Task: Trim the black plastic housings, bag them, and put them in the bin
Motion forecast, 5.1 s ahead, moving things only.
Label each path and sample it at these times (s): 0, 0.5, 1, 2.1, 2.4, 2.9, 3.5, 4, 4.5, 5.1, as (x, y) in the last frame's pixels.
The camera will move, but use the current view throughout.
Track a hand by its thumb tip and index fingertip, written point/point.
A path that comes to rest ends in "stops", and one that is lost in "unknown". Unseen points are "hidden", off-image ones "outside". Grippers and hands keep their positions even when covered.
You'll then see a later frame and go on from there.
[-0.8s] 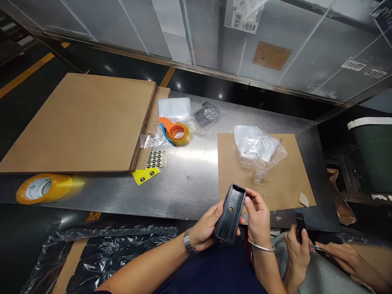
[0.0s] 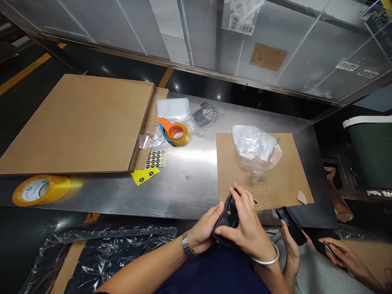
black plastic housing: (226, 219) (227, 228) (229, 231) (230, 209) (231, 209) (218, 195) (219, 195) (218, 195) (217, 195) (213, 195)
left hand: (225, 202)/(235, 209) (226, 207)/(235, 223) (227, 212)/(235, 227) (223, 207)/(235, 200) (224, 207)/(235, 199) (211, 188)/(225, 192) (214, 188)/(228, 189) (213, 188)/(227, 190) (211, 188)/(225, 192) (208, 188)/(215, 188)
right hand: (218, 228)/(230, 189) (239, 202)/(234, 195) (244, 200)/(238, 195) (245, 191)/(238, 193) (241, 191)/(238, 199) (229, 212)/(228, 188) (232, 201)/(231, 185) (230, 201)/(228, 187) (229, 200)/(226, 189) (216, 211)/(222, 190)

